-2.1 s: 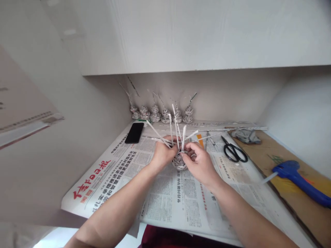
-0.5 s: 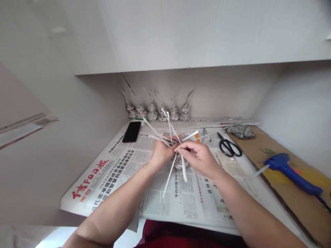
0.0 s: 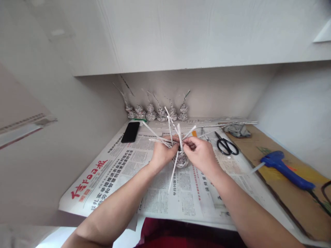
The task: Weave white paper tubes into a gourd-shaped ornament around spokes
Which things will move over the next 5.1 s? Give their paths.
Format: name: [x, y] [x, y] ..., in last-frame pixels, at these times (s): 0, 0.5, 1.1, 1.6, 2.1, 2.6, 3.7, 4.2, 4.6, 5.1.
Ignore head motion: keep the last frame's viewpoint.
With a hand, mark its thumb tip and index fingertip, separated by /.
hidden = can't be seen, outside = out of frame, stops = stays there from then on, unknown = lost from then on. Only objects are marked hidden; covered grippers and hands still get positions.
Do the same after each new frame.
woven paper-tube gourd with spokes: [181, 158] [178, 156] [176, 156] [174, 157] [174, 157] [175, 157] [177, 159] [178, 158] [177, 158] [176, 157]
left hand: [178, 144]/[181, 142] [176, 145]/[180, 143] [173, 145]/[175, 143] [170, 143]/[173, 142] [171, 146]/[174, 145] [172, 145]/[171, 139] [177, 147]/[176, 147] [175, 147]/[175, 149] [174, 146]/[176, 148] [172, 146]/[172, 145]
right hand: [184, 145]/[182, 144] [182, 139]/[184, 143] [178, 144]/[180, 143] [175, 148]/[176, 142] [175, 148]/[176, 143] [175, 148]/[175, 143] [180, 143]/[181, 144] [179, 144]/[182, 146] [178, 145]/[179, 146] [178, 145]/[176, 144]

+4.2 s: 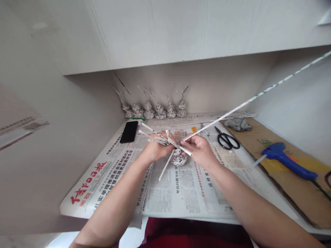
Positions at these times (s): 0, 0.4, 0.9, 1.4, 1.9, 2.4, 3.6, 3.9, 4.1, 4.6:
left hand: [176, 145]/[176, 146] [174, 144]/[176, 145] [172, 143]/[173, 143] [172, 139]/[172, 139] [177, 139]/[173, 138] [174, 145]/[178, 138] [175, 145]/[174, 141] [173, 142]/[173, 144] stops

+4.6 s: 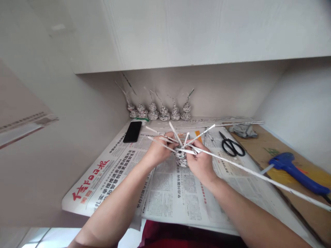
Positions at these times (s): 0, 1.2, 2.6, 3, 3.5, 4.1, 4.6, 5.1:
woven paper-tube gourd with spokes: [182, 156] [183, 158] [185, 157] [185, 157] [185, 157] [185, 156] [187, 157] [189, 159]
left hand: [178, 144]/[176, 146] [180, 146]/[179, 145] [180, 145]/[181, 147] [181, 146]/[182, 148] [183, 147]/[183, 147] [183, 146]/[184, 144] [183, 146]/[185, 148] [186, 150]/[190, 155]
right hand: [188, 147]/[185, 147] [184, 148]/[185, 151] [195, 142]/[198, 138] [192, 145]/[190, 144] [185, 147]/[188, 147] [188, 144]/[186, 142] [188, 141]/[188, 139] [189, 144]/[188, 143]

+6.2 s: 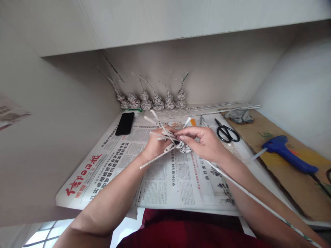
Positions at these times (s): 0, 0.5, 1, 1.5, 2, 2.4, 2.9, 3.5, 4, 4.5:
woven paper-tube gourd with spokes: [184, 145] [185, 146] [185, 148] [182, 148] [178, 143] [175, 143] [176, 148] [177, 147] [178, 146] [179, 146]
left hand: [178, 137]/[177, 137] [180, 140]/[182, 140] [180, 141]/[180, 141] [172, 136]/[174, 138] [168, 134]/[171, 132] [167, 133]/[169, 133] [173, 136]/[173, 136] [174, 136]/[175, 134] [174, 135]/[176, 133] [179, 138]/[179, 136]
right hand: [180, 139]/[174, 135] [181, 132]/[182, 135] [180, 133]/[183, 136] [178, 137]/[179, 137] [182, 128]/[183, 131] [183, 130]/[180, 124] [176, 138]/[176, 135] [181, 136]/[181, 133] [182, 133]/[182, 132] [184, 133]/[185, 131]

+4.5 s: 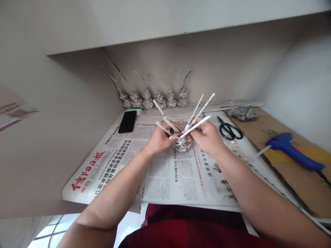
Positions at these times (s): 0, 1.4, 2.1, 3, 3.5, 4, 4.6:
left hand: [181, 134]/[182, 132] [181, 136]/[186, 139] [177, 137]/[182, 139] [174, 134]/[178, 129] [174, 129]/[175, 129] stops
right hand: [186, 129]/[188, 128] [185, 127]/[187, 129] [184, 131]/[184, 131] [182, 133]/[179, 130] [184, 131]/[181, 131] [184, 130]/[183, 130] [185, 125]/[182, 124]

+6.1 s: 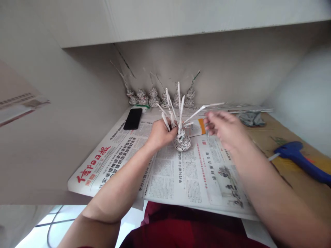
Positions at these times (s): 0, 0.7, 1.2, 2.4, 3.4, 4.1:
woven paper-tube gourd with spokes: [182, 141] [185, 144] [184, 144] [188, 143] [189, 144] [192, 147]
left hand: [176, 128]/[179, 127] [182, 132]/[183, 135] [183, 132]/[186, 129] [184, 133]/[190, 134] [185, 133]/[189, 128] [190, 138]/[191, 136]
right hand: [208, 112]/[207, 115] [188, 129]/[188, 131] [190, 127]/[191, 130] [195, 124]/[199, 128] [193, 128]/[197, 129] [198, 125]/[200, 118]

